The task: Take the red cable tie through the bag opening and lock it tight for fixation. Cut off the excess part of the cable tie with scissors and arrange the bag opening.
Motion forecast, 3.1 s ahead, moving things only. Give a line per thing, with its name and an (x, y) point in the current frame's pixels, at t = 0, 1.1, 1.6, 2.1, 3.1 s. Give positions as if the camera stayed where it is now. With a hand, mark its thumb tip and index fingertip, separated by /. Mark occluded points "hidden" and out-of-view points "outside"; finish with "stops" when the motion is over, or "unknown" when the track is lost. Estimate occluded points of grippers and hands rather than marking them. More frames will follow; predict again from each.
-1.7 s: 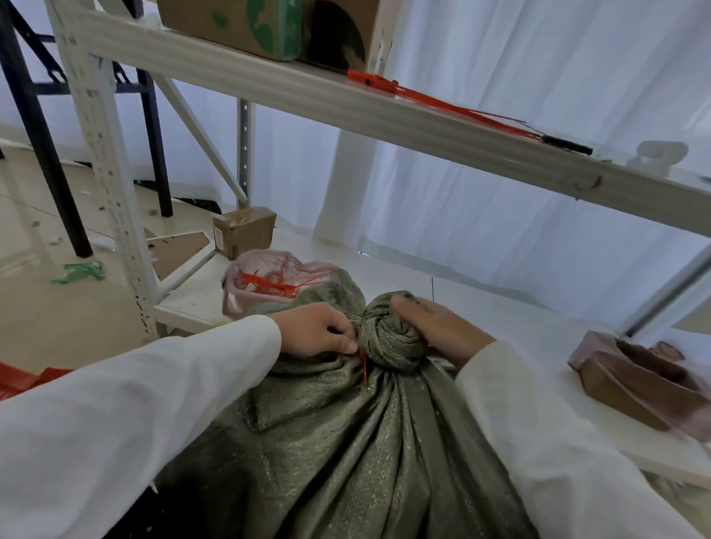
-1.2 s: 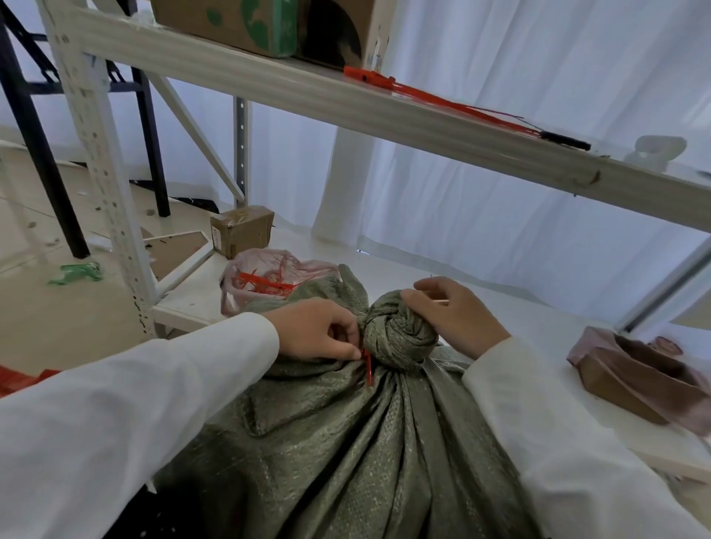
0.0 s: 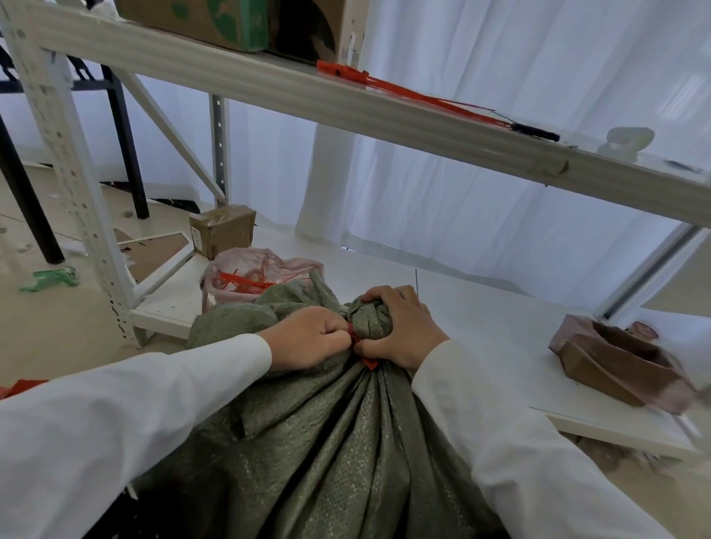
green woven sack: (333, 428) (336, 398) stops
black-handled scissors: (522, 128) (532, 129) (475, 174) (357, 271) (379, 375)
red cable tie: (360, 349) (351, 332) (350, 341) (350, 341) (355, 348)
left hand: (347, 336)/(326, 340) (345, 328)/(312, 337) (355, 240)/(362, 240) (359, 246)/(368, 260) (343, 336)/(335, 345)
right hand: (355, 347)/(360, 299) (533, 140)/(535, 128) (495, 169)/(491, 170) (355, 306)/(343, 315) (402, 373)/(352, 410)

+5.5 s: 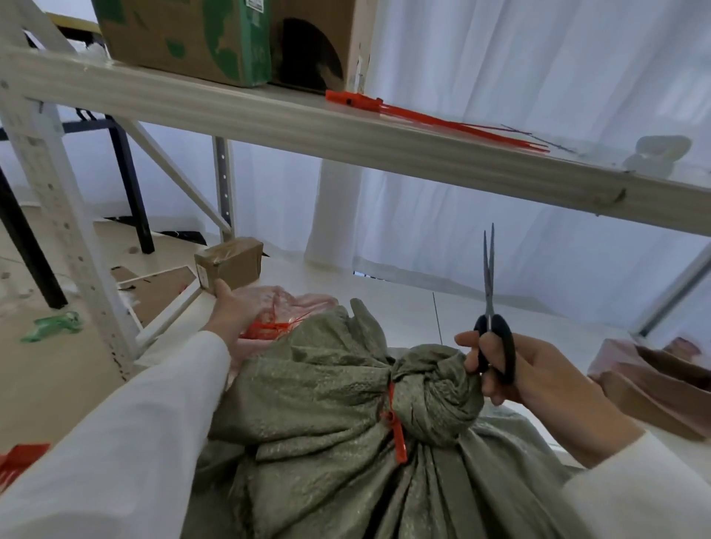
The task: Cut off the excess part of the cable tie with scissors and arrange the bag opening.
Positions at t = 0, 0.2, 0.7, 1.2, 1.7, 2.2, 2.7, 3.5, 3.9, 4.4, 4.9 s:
green woven sack: (372, 450) (372, 450) (372, 450) (395, 476) (388, 510) (462, 513) outside outside outside outside outside
black-handled scissors: (490, 317) (482, 320) (632, 92) (563, 152) stops
red cable tie: (393, 420) (393, 420) (393, 420) (393, 420) (393, 420) (511, 423) outside outside outside outside outside
left hand: (262, 294)/(234, 279) (260, 282)/(265, 288) (342, 287)/(345, 290) (369, 398)/(364, 334) (382, 464)/(369, 367) (498, 443)/(471, 372) (479, 438)/(464, 420) (551, 499)/(535, 472) (534, 496)/(520, 471) (513, 471)/(502, 450) (517, 460)/(508, 435)
right hand: (494, 355)/(449, 352) (467, 356)/(456, 343) (630, 80)/(625, 137) (577, 175)/(563, 175) (392, 458)/(406, 404) (553, 413)/(554, 420) outside outside outside outside (659, 413)/(697, 388)

